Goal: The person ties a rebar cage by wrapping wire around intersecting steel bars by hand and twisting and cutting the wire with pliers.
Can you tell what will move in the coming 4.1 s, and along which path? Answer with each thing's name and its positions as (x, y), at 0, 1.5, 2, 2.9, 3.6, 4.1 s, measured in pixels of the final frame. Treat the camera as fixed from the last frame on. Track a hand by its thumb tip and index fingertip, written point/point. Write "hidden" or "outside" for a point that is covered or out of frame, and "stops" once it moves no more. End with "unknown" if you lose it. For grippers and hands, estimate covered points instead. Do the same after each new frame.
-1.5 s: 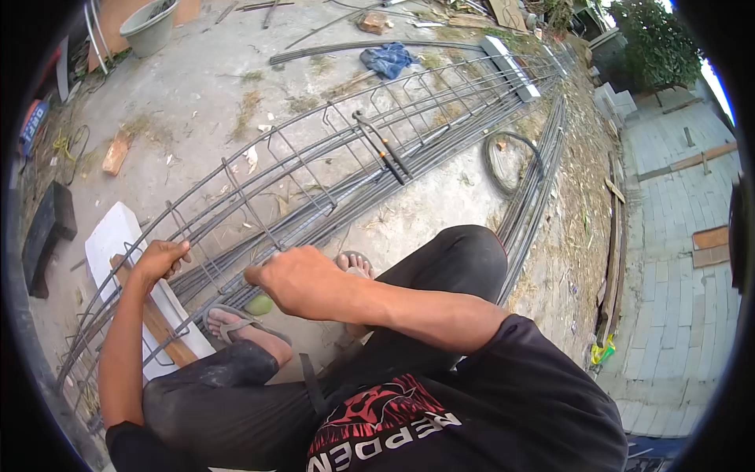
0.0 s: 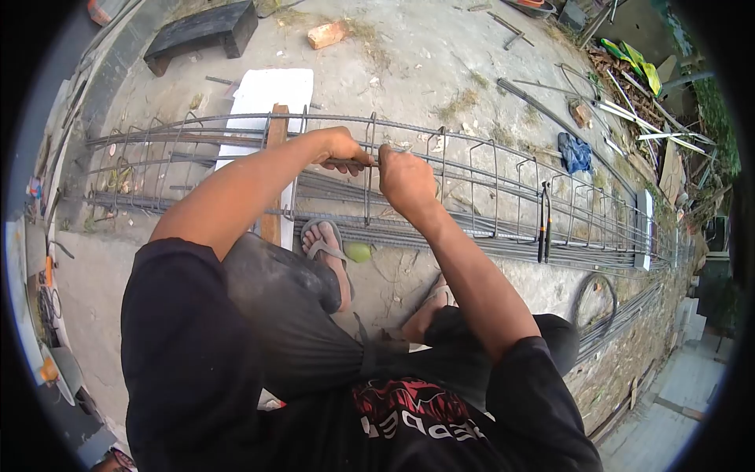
short thin tie wire: (374, 156) (371, 156) (371, 172) (371, 150) (369, 161) hidden
right hand: (388, 166)/(389, 163) (381, 151)/(385, 153) (391, 186)/(394, 175) (385, 145)/(394, 148) (441, 122)/(447, 121) (535, 224)/(549, 214)

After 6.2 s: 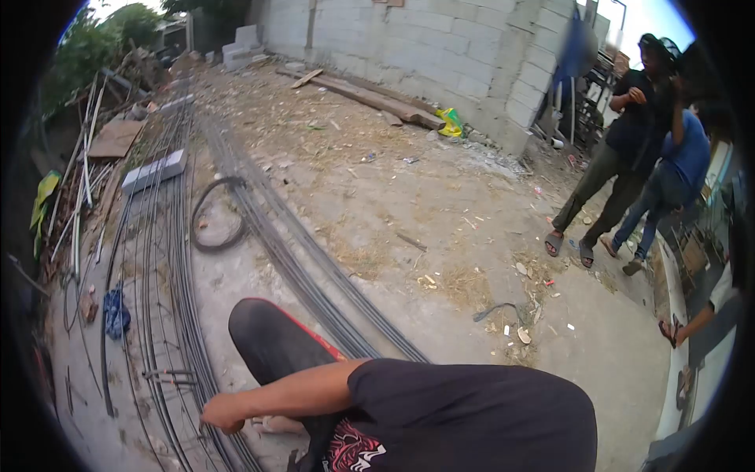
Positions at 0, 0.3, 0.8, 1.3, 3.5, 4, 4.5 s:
right hand: (215, 403)/(204, 394) (210, 398)/(189, 389) (155, 380)/(162, 385) (36, 327)/(43, 323) unknown

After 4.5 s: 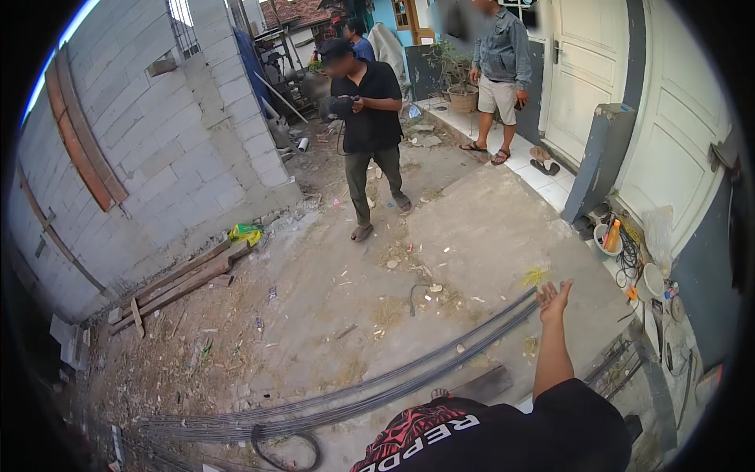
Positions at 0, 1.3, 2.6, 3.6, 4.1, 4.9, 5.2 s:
left hand: outside (379, 436)/(389, 434) (450, 445)/(445, 439) (509, 436)/(504, 433) (539, 438)/(543, 438) (527, 440)/(536, 446) (536, 438)/(545, 441)
right hand: (571, 280)/(561, 283) (472, 385)/(473, 387) (363, 385)/(359, 383) (345, 401)/(342, 398) (420, 426)/(411, 424) outside outside

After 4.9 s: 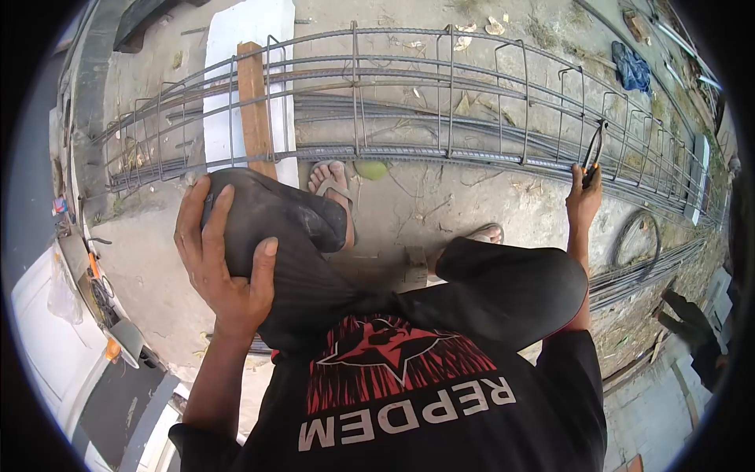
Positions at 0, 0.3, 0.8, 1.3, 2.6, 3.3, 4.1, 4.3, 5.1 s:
black pliers with orange bands: (593, 153) (604, 181) (448, 76) (355, 71) hidden (409, 70) (359, 84) (386, 74) (380, 76)
left hand: (272, 234)/(227, 188) (221, 250)/(178, 216) (356, 112)/(351, 103) (360, 137)/(343, 113) (414, 67)/(397, 44) (442, 103)/(427, 58) (418, 74)/(370, 46) (421, 80)/(404, 46) (415, 77)/(392, 58)
right hand: (575, 165)/(596, 165) (597, 189)/(594, 184) (537, 111)/(525, 99) (402, 67)/(387, 36) (375, 72)/(378, 61) (451, 82)/(457, 69) (398, 96)/(413, 81) (417, 85)/(413, 66) (394, 57)/(385, 44)

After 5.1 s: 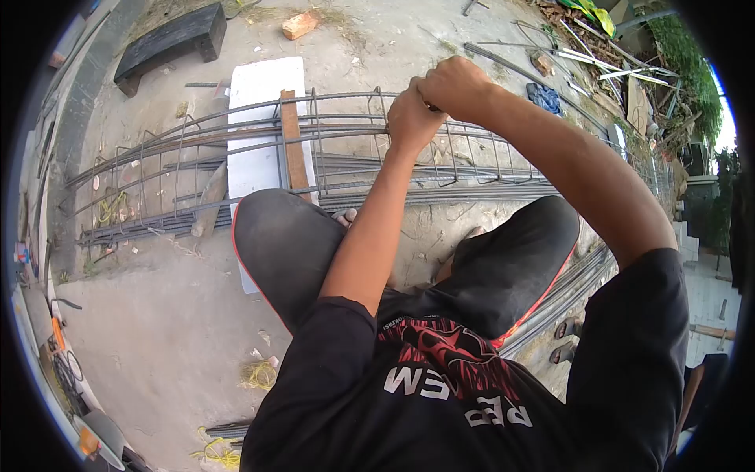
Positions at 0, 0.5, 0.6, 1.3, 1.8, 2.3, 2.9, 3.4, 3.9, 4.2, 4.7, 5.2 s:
black pliers with orange bands: (434, 111) (431, 111) (442, 119) (433, 123) (427, 125) (445, 120) (535, 118) (472, 127) (404, 156) stops
left hand: (456, 111)/(436, 102) (456, 121)/(445, 105) (455, 120)/(444, 89) (435, 136)/(437, 115) (437, 142)/(443, 132) (401, 104)/(397, 98) (394, 116)/(387, 118) (424, 75)/(424, 83) (385, 64)/(393, 69) (388, 71)/(396, 74) (463, 113)/(466, 111) (488, 128)/(479, 131)
right hand: (446, 99)/(438, 92) (442, 103)/(452, 99) (448, 127)/(461, 124) (458, 116)/(455, 110) (457, 135)/(460, 126) (482, 159)/(480, 152) (550, 171)/(550, 165) (500, 159)/(494, 161) (448, 175)/(452, 169) (443, 186)/(444, 169) (468, 136)/(456, 143) (462, 159)/(442, 169)

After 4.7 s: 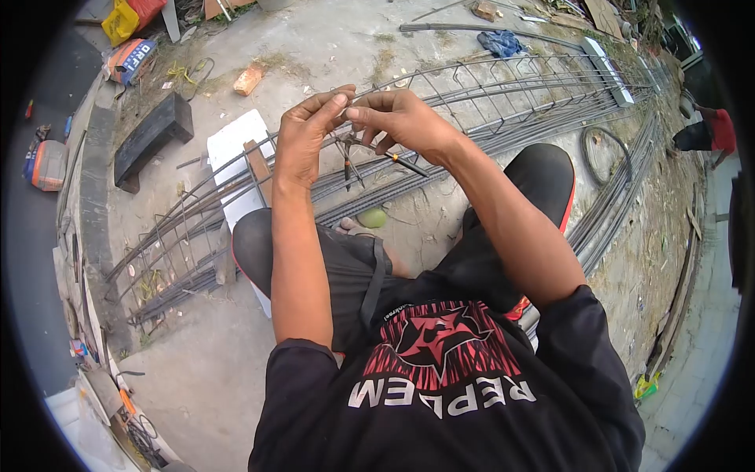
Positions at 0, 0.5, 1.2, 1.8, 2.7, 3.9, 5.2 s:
long folded tie wire: hidden hidden hidden hidden (287, 48) (352, 103) hidden
left hand: (340, 98)/(349, 94) (351, 99)/(358, 105) (227, 86)/(191, 103) (315, 43)/(275, 63) (274, 80)/(272, 84) (306, 356)/(292, 360) unknown
right hand: (350, 114)/(352, 125) (355, 136)/(347, 152) (426, 22)/(425, 19) (415, 61)/(417, 61) outside outside unknown

